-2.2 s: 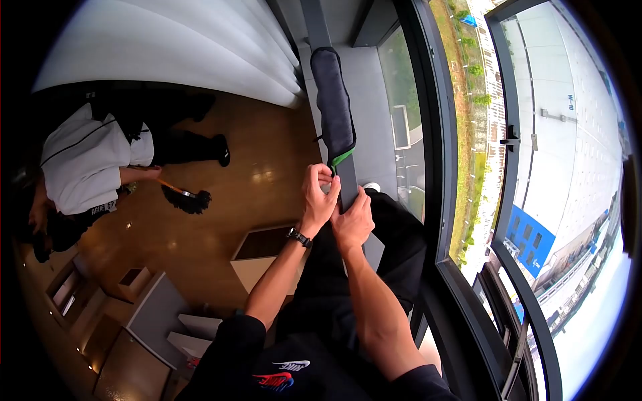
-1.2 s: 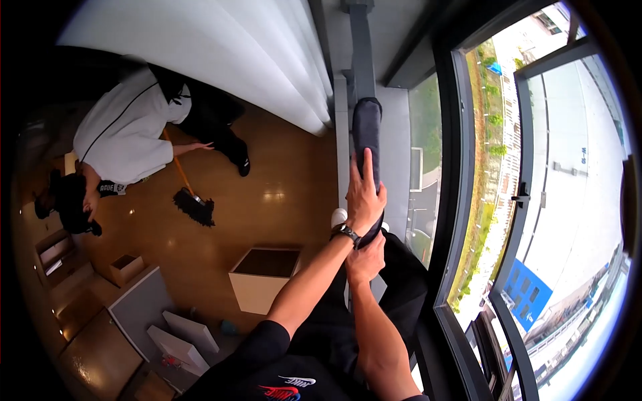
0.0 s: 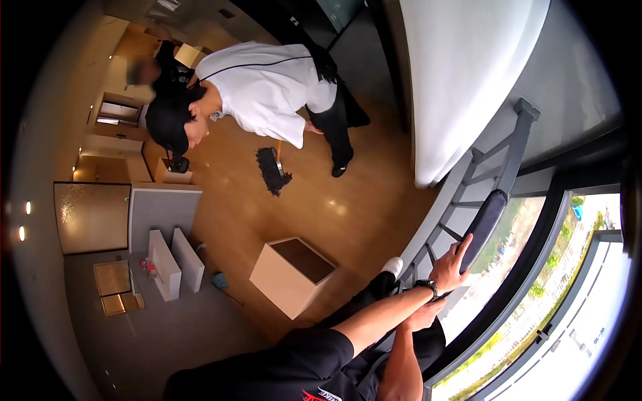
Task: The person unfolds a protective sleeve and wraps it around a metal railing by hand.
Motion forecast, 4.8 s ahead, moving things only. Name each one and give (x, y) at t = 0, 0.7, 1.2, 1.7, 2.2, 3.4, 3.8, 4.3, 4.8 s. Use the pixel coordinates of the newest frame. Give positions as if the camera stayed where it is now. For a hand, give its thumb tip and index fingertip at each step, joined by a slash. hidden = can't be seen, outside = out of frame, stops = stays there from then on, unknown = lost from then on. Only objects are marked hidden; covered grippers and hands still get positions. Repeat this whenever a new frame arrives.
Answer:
dark grey cloth sleeve with green lining: (473, 243) (475, 241) (476, 241) (475, 243) (435, 297) (411, 318) (411, 318) (411, 321) (401, 330)
left hand: (466, 269)/(469, 232) (466, 268)/(468, 232) (467, 267)/(468, 232) (467, 269)/(469, 235) (424, 322)/(427, 298) (401, 339)/(404, 319) (401, 338)/(404, 319) (400, 340)/(404, 320) (397, 343)/(395, 325)
right hand: (422, 291)/(441, 297) (420, 287)/(439, 292) (419, 290)/(440, 292) (402, 311)/(427, 316) (375, 340)/(402, 342) (367, 347)/(385, 349) (368, 347)/(386, 349) (368, 347)/(385, 350) (355, 356)/(379, 362)

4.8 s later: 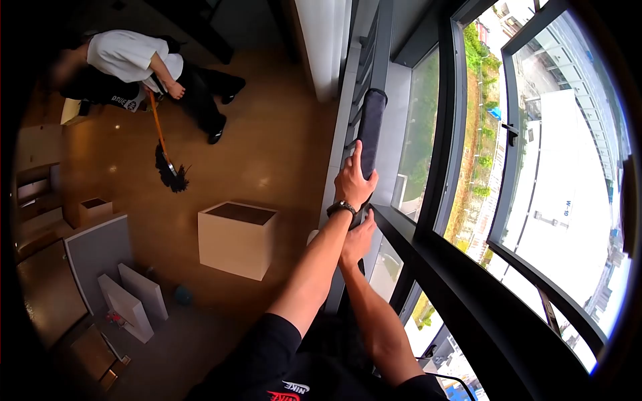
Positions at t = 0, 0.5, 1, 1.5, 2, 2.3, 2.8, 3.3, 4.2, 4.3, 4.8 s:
dark grey cloth sleeve with green lining: (368, 145) (367, 155) (363, 147) (365, 139) (370, 122) (373, 109) (370, 121) (363, 157) (339, 266) (334, 284) (326, 315)
left hand: (374, 170)/(358, 139) (370, 184)/(354, 154) (374, 187)/(380, 153) (376, 179)/(383, 147) (381, 151)/(384, 120) (382, 134)/(383, 106) (381, 151)/(382, 122) (374, 189)/(374, 162) (344, 290)/(337, 271) (339, 310)/(332, 294) (332, 333)/(325, 319)
right hand: (338, 215)/(371, 211) (336, 230)/(360, 229) (338, 230)/(359, 229) (333, 229)/(358, 228) (335, 232)/(358, 229) (339, 235)/(358, 229) (336, 234)/(358, 230) (336, 231)/(357, 228) (343, 305)/(352, 294) (341, 300)/(352, 289) (323, 296)/(337, 282)

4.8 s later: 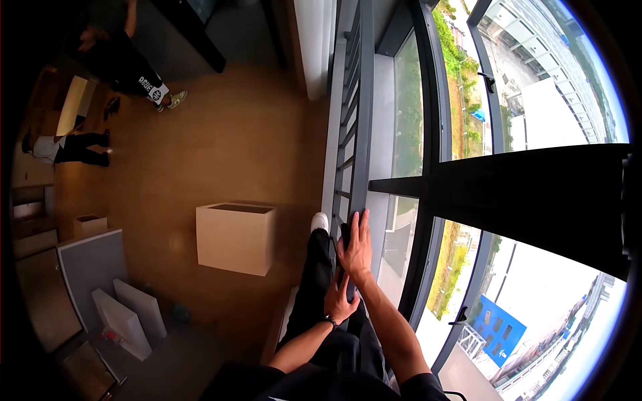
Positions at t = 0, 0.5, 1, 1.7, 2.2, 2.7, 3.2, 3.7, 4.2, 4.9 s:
dark grey cloth sleeve with green lining: (348, 263) (350, 225) (356, 176) (356, 174) (356, 179) (355, 180) (356, 180) (354, 176) (353, 169) (360, 131)
left hand: (356, 292)/(348, 270) (361, 259)/(352, 233) (368, 210)/(358, 182) (368, 210)/(360, 181) (367, 211)/(360, 182) (366, 211)/(359, 181) (367, 211)/(358, 183) (366, 213)/(358, 182) (366, 205)/(359, 175) (372, 166)/(363, 136)
right hand: (342, 238)/(357, 213) (345, 198)/(359, 170) (351, 147)/(358, 121) (354, 148)/(355, 126) (356, 149)/(355, 129) (356, 149)/(354, 129) (356, 147)/(353, 128) (356, 147)/(353, 129) (355, 142)/(353, 123) (359, 105)/(371, 84)

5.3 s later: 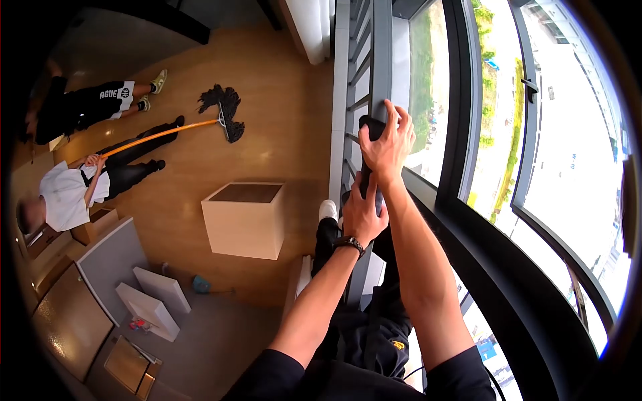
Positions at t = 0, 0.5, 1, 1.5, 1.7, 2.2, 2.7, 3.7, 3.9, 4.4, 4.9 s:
dark grey cloth sleeve with green lining: (368, 170) (372, 151) (372, 138) (373, 123) (372, 112) (376, 102) (377, 94) (376, 67) (375, 65) (374, 50) (376, 35)
left hand: (380, 205)/(373, 172) (384, 187)/(378, 152) (387, 175)/(378, 140) (390, 160)/(378, 126) (393, 148)/(375, 115) (397, 136)/(382, 110) (392, 138)/(382, 98) (400, 111)/(382, 76) (396, 106)/(382, 75) (396, 88)/(382, 63) (395, 71)/(384, 41)
right hand: (368, 127)/(388, 101) (370, 106)/(390, 79) (370, 94)/(390, 68) (370, 78)/(390, 53) (369, 68)/(390, 45) (372, 62)/(391, 37) (374, 53)/(390, 27) (375, 30)/(387, 8) (374, 30)/(386, 8) (374, 18)/outside (370, 5)/outside

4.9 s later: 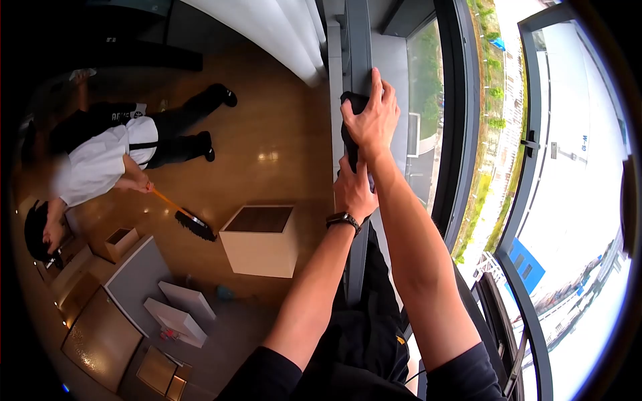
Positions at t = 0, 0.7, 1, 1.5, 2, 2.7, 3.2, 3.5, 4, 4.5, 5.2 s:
dark grey cloth sleeve with green lining: (353, 146) (352, 107) (355, 94) (356, 86) (349, 75) (355, 73) (357, 77) (360, 77) (355, 76) (354, 75) (350, 50)
left hand: (374, 179)/(362, 150) (375, 143)/(366, 107) (377, 131)/(366, 97) (371, 128)/(363, 85) (372, 127)/(359, 83) (375, 127)/(363, 84) (376, 122)/(365, 82) (376, 123)/(365, 81) (375, 122)/(363, 82) (373, 123)/(362, 80) (375, 96)/(363, 56)
right hand: (347, 101)/(376, 70) (346, 65)/(376, 40) (347, 52)/(375, 29) (344, 41)/(375, 20) (344, 38)/(369, 14) (345, 33)/(371, 11) (348, 36)/(374, 16) (346, 33)/(373, 16) (345, 34)/(373, 15) (344, 35)/(370, 14) (343, 14)/outside

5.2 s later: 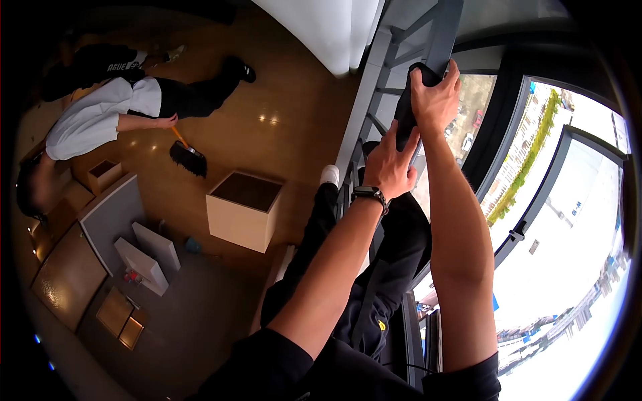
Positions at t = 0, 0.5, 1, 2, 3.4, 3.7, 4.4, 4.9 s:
dark grey cloth sleeve with green lining: (406, 112) (411, 104) (410, 106) (412, 106) (446, 50) (446, 44) (450, 4) outside
left hand: (408, 166)/(416, 127) (413, 156)/(421, 117) (411, 157)/(421, 118) (412, 157)/(420, 119) (441, 75)/(444, 39) (444, 65)/(442, 29) (453, 21)/outside (456, 1)/outside
right hand: (417, 71)/(453, 63) (420, 62)/(455, 55) (419, 63)/(454, 56) (422, 62)/(454, 56) (471, 178)/(498, 180) stops

